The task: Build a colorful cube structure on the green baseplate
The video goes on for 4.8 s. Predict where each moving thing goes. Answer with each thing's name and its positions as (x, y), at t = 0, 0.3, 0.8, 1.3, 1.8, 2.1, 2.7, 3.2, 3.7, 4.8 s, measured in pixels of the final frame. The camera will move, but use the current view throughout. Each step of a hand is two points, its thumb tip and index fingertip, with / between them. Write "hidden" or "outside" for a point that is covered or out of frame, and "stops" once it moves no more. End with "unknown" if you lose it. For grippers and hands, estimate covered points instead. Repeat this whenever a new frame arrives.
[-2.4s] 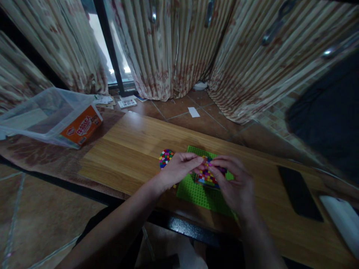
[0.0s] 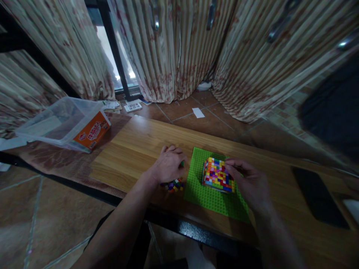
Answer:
left hand: (182, 169)/(185, 166) (184, 169)/(187, 163) (181, 170)/(189, 163) (184, 166)/(189, 162) (183, 165)/(188, 166) (187, 162)/(191, 163) (203, 168)/(207, 159) (201, 163)/(203, 157) (198, 161)/(202, 159) (198, 162)/(202, 160)
right hand: (226, 166)/(225, 165) (227, 165)/(226, 165) (227, 165)/(225, 164) (226, 165)/(224, 164) (226, 165)/(224, 164) (232, 163)/(229, 161) (211, 168)/(203, 165) (223, 164)/(217, 154) (229, 171)/(224, 167) (222, 172)/(222, 166)

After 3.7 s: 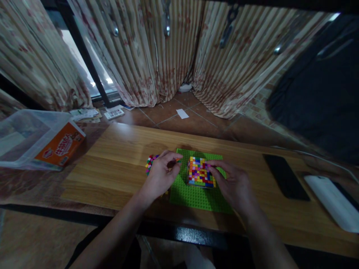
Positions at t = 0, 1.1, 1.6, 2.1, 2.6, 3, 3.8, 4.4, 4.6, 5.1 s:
small red brick: hidden hidden hidden hidden hidden (189, 168) (213, 160) (206, 166) (206, 169) (204, 169)
left hand: (180, 163)/(184, 160) (180, 164)/(184, 161) (180, 164)/(184, 161) (179, 165)/(184, 161) (186, 166)/(187, 161) (188, 167)/(190, 162) (189, 168)/(191, 166) (186, 165)/(187, 164) stops
right hand: (209, 168)/(205, 165) (204, 170)/(203, 164) (203, 166)/(202, 162) (204, 166)/(201, 161) (208, 165)/(203, 160) (194, 172)/(188, 166) (216, 160)/(215, 159) (211, 171)/(207, 168) (207, 171)/(204, 168) (206, 170)/(205, 167)

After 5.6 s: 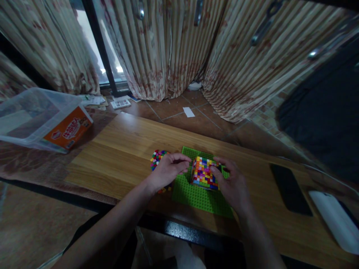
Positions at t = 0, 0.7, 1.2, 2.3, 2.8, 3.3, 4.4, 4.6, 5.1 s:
small green brick: hidden hidden (197, 171) (219, 169) (213, 172) (213, 172) hidden hidden hidden
left hand: (191, 164)/(192, 164) (191, 165)/(194, 163) (198, 175)/(202, 161) (192, 159)/(193, 156) (190, 159)/(190, 155) (189, 157)/(189, 154) (169, 164)/(173, 160) (169, 165)/(173, 162) (171, 160)/(172, 164)
right hand: (213, 166)/(213, 161) (212, 165)/(211, 160) (205, 174)/(197, 166) (219, 172)/(220, 170) (215, 175)/(213, 173) (215, 173)/(215, 172) (213, 169)/(215, 166) stops

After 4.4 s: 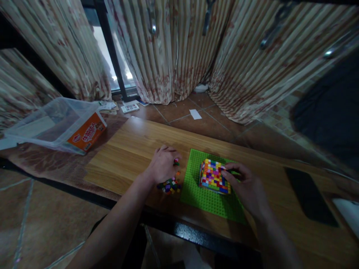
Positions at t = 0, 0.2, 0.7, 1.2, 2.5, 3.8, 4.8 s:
left hand: (178, 166)/(182, 162) (178, 166)/(181, 163) (180, 162)/(180, 165) (199, 168)/(203, 163) (204, 172)/(206, 168) (164, 149)/(169, 147) (180, 153)/(184, 153)
right hand: (223, 171)/(224, 169) (223, 172)/(224, 168) (225, 172)/(225, 168) (221, 173)/(216, 168) (227, 175)/(226, 177) (230, 176)/(230, 169) (240, 172)/(237, 170)

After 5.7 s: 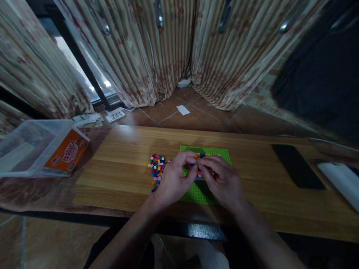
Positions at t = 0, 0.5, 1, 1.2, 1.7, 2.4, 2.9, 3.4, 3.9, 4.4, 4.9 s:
small orange brick: (198, 159) (227, 155) (218, 166) (217, 165) hidden hidden hidden hidden hidden hidden hidden
small dark blue brick: hidden hidden hidden hidden hidden hidden hidden (199, 165) (216, 159) (219, 165) (219, 163)
small green brick: hidden (184, 157) (185, 159) (186, 159) (185, 158) (188, 160) (191, 160) (192, 162) (194, 165) (188, 160) (188, 160)
left hand: (194, 167)/(197, 156) (184, 159)/(189, 155) (184, 160)/(190, 158) (183, 160)/(189, 158) (183, 161)/(189, 158) (187, 163)/(191, 159) (193, 163)/(192, 160) (201, 170)/(200, 168) (196, 167)/(196, 165) (190, 163)/(192, 161) (190, 164)/(193, 159)
right hand: (202, 167)/(195, 165) (229, 158)/(224, 154) (220, 168)/(218, 166) (218, 168)/(218, 165) (217, 167)/(218, 157) (214, 166)/(215, 155) (214, 164)/(214, 155) (201, 168)/(197, 165) (217, 163)/(212, 160) (222, 168)/(220, 167) (219, 166)/(220, 165)

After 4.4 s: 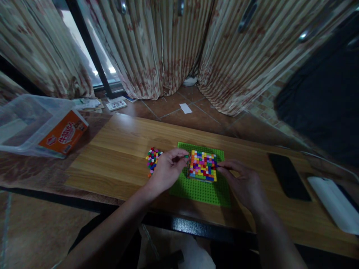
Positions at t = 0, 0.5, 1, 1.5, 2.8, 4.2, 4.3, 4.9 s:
left hand: (188, 160)/(190, 158) (188, 160)/(191, 156) (188, 160)/(191, 158) (189, 161)/(192, 160) (191, 165)/(197, 165) (189, 165)/(195, 161) (188, 165)/(196, 161) (165, 146)/(168, 139)
right hand: (219, 168)/(217, 167) (216, 166)/(216, 166) (219, 159)/(216, 159) (215, 159)/(214, 158) (214, 159)/(213, 157) (192, 160)/(198, 152) (192, 160)/(198, 152) (195, 167)/(192, 156)

